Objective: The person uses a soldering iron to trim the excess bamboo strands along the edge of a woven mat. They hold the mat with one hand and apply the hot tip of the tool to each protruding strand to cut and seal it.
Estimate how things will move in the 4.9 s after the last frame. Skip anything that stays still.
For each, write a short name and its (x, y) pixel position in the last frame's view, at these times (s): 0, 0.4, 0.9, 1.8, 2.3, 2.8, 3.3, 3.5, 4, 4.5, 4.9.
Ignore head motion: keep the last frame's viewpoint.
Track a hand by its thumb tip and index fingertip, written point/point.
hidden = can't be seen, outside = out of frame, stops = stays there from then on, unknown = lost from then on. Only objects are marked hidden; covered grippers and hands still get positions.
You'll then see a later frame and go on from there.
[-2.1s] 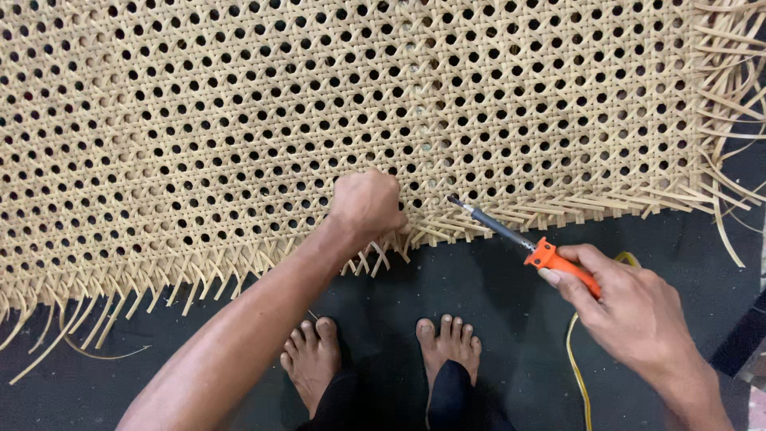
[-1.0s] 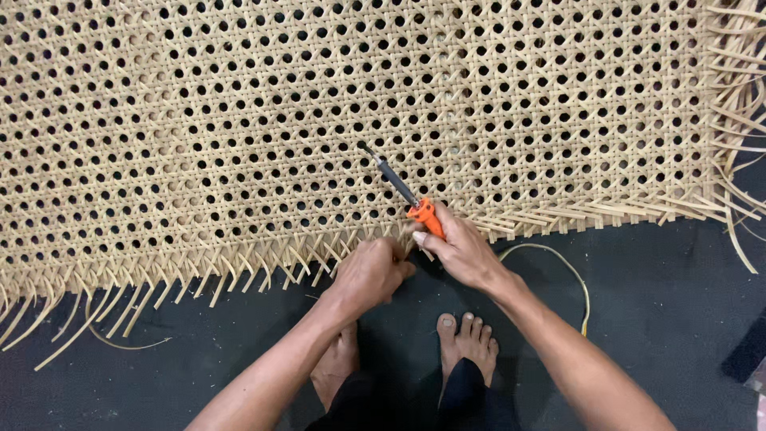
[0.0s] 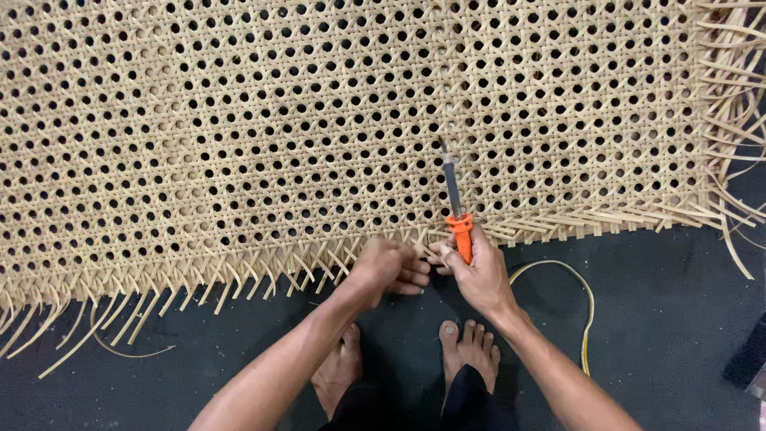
orange-handled soldering iron: (460, 221) (457, 222) (451, 217) (437, 204) (441, 212) (488, 244) (494, 253) (491, 252) (486, 251) (477, 243) (517, 239)
left hand: (412, 250)/(418, 257) (412, 254)/(420, 260) (411, 249)/(410, 256) (408, 247)/(413, 255) (406, 241)/(407, 252) (407, 239)/(407, 257) (402, 239)/(401, 256) (403, 238)/(403, 256) (408, 236)/(399, 255) (409, 236)/(401, 254) (391, 235)/(393, 245)
right hand: (438, 249)/(450, 242) (438, 247)/(447, 245) (427, 249)/(432, 231) (420, 226)/(430, 235) (422, 229)/(433, 241) (486, 261)/(497, 251) (511, 266)/(531, 265) (508, 266)/(525, 262) (506, 262)/(520, 258) (488, 252)/(501, 244) (533, 255)/(556, 253)

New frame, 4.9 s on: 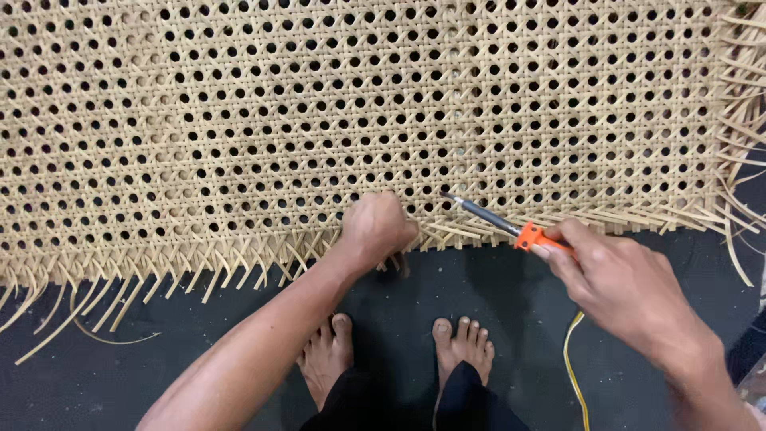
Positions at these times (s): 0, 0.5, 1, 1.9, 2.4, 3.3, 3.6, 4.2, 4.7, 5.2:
orange-handled soldering iron: (527, 236) (561, 244) (495, 218) (445, 205) (446, 193) (430, 190) (428, 193) (426, 214) (447, 230) (477, 254)
left hand: (393, 225)/(395, 236) (411, 215)/(397, 210) (386, 238)/(381, 244) (404, 246)/(394, 249) (389, 240)/(398, 242) (390, 238)/(390, 254) (390, 238)/(393, 249) (387, 235)/(387, 242) (395, 234)/(389, 240) (387, 230)/(386, 242)
right hand: (543, 253)/(566, 251) (553, 268)/(544, 276) (458, 251)/(470, 243) (435, 233)/(442, 231) (419, 239)/(428, 213) (407, 218)/(414, 230) (411, 216)/(420, 227) (413, 230)/(428, 231) (425, 258)/(437, 247) (492, 274)/(504, 256)

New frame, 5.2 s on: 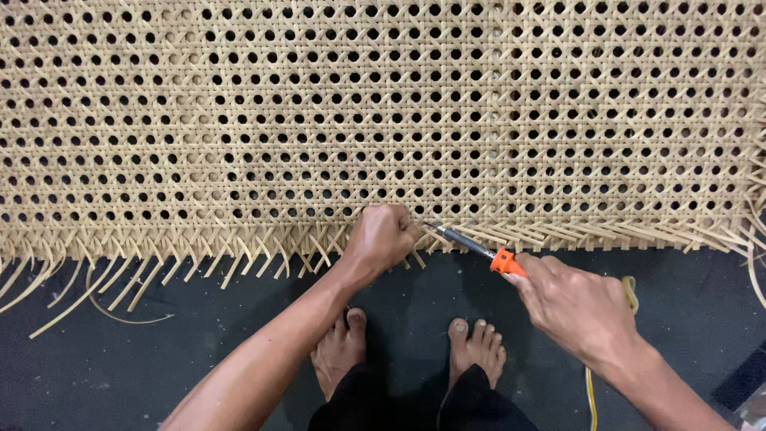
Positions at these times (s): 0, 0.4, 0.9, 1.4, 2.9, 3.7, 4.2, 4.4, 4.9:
orange-handled soldering iron: (500, 260) (500, 259) (498, 252) (503, 246) (409, 202) (430, 217) (461, 218) (451, 202) (443, 212)
left hand: (409, 229)/(407, 241) (406, 231)/(408, 242) (409, 228)/(403, 241) (399, 228)/(402, 238) (395, 255)/(388, 249) (391, 220)/(384, 226) (386, 234)/(391, 235) (389, 238)/(400, 232) (403, 243)/(396, 239)
right hand: (515, 281)/(528, 264) (515, 278)/(522, 260) (517, 269)/(538, 272) (519, 262)/(541, 263) (410, 240)/(417, 229) (422, 257)/(428, 236) (443, 253)/(443, 231) (441, 243)/(452, 223) (450, 247)/(447, 230)

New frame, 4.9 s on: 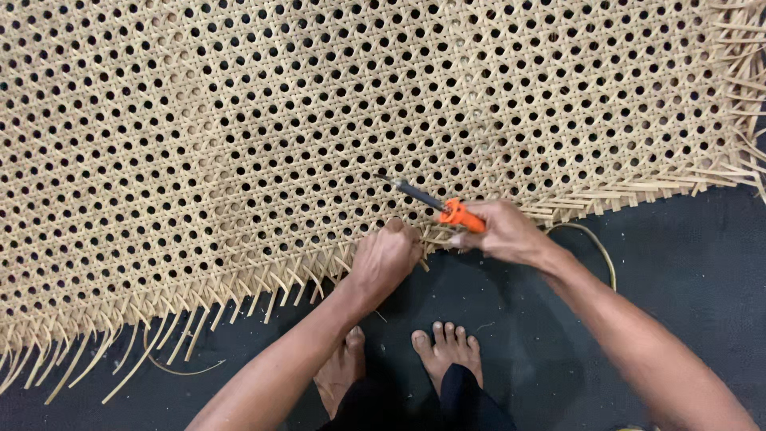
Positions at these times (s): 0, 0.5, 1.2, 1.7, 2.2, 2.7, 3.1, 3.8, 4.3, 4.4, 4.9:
orange-handled soldering iron: (450, 212) (445, 210) (433, 205) (435, 193) (443, 213) (472, 209) (497, 236) (447, 206) (450, 218) (451, 218) (501, 237)
left hand: (421, 249)/(413, 247) (418, 252)/(421, 261) (417, 246)/(421, 257) (411, 242)/(417, 252) (409, 242)/(412, 252) (412, 240)/(408, 252) (408, 238)/(400, 253) (413, 240)/(410, 252) (413, 239)/(409, 250) (416, 242)/(410, 252) (406, 239)/(410, 248)
right hand: (465, 242)/(459, 228) (453, 240)/(444, 229) (423, 232)/(426, 235) (423, 221)/(427, 229) (427, 233)/(432, 240) (455, 238)/(455, 231) (513, 252)/(526, 234) (428, 238)/(437, 230) (437, 245)/(444, 245) (440, 250)/(448, 245) (519, 248)/(527, 233)

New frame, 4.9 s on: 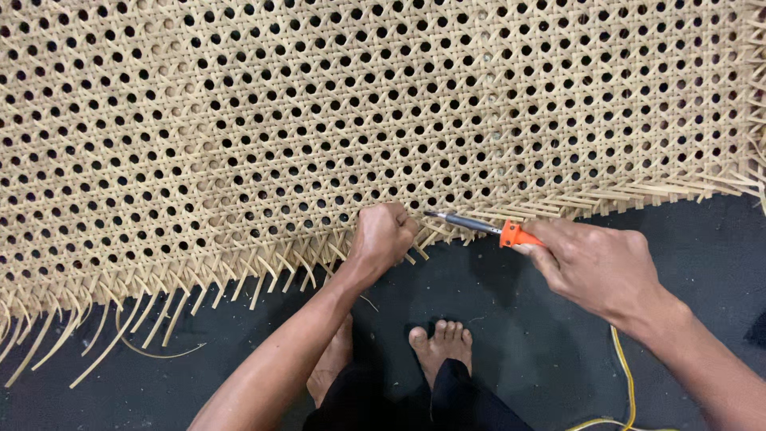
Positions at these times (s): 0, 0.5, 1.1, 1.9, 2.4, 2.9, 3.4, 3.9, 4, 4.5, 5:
orange-handled soldering iron: (509, 233) (501, 238) (492, 233) (565, 220) (490, 216) (410, 197) (421, 204) (427, 204) (429, 197) (429, 183) (432, 186)
left hand: (406, 227)/(410, 237) (403, 225)/(405, 239) (409, 224)/(404, 239) (395, 205)/(398, 218) (391, 229)/(388, 230) (398, 251)/(396, 243) (389, 231)/(386, 230) (395, 241)/(405, 242) (400, 246)/(405, 244) (411, 240)/(405, 253) (392, 230)/(397, 243)
right hand: (527, 247)/(536, 231) (521, 250)/(528, 238) (508, 249)/(531, 237) (583, 247)/(567, 248) (457, 253)/(462, 227) (412, 232)/(410, 218) (421, 239)/(422, 232) (413, 235)/(422, 230) (410, 223)/(419, 225) (407, 203)/(415, 215) (410, 207)/(422, 220)

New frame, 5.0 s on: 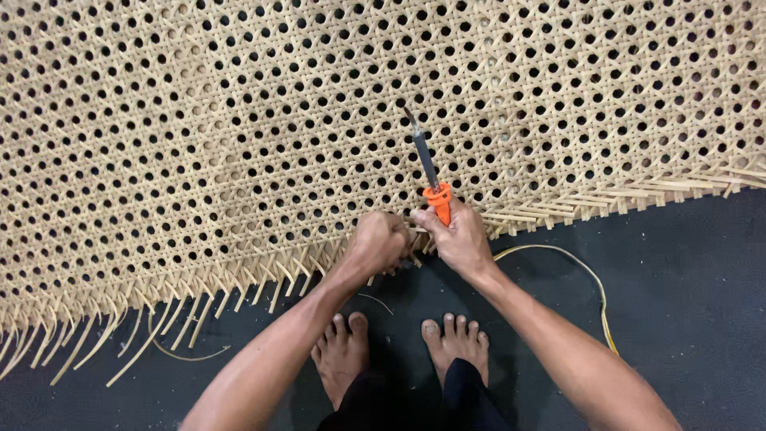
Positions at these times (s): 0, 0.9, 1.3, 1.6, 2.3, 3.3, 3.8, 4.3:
orange-handled soldering iron: (437, 192) (440, 222) (473, 227) (492, 252) (484, 257) (523, 248) (474, 230) (404, 245)
left hand: (401, 236)/(406, 249) (404, 235)/(400, 246) (405, 239)/(399, 249) (400, 237)/(398, 250) (400, 236)/(403, 250) (405, 223)/(391, 247) (405, 210)/(389, 221) (386, 262)/(381, 262)
right hand: (416, 213)/(428, 225) (420, 236)/(433, 246) (466, 254)/(478, 240) (498, 272)/(518, 256) (493, 274)/(513, 268) (534, 264)/(546, 270) (448, 270)/(451, 249) (397, 269)/(409, 263)

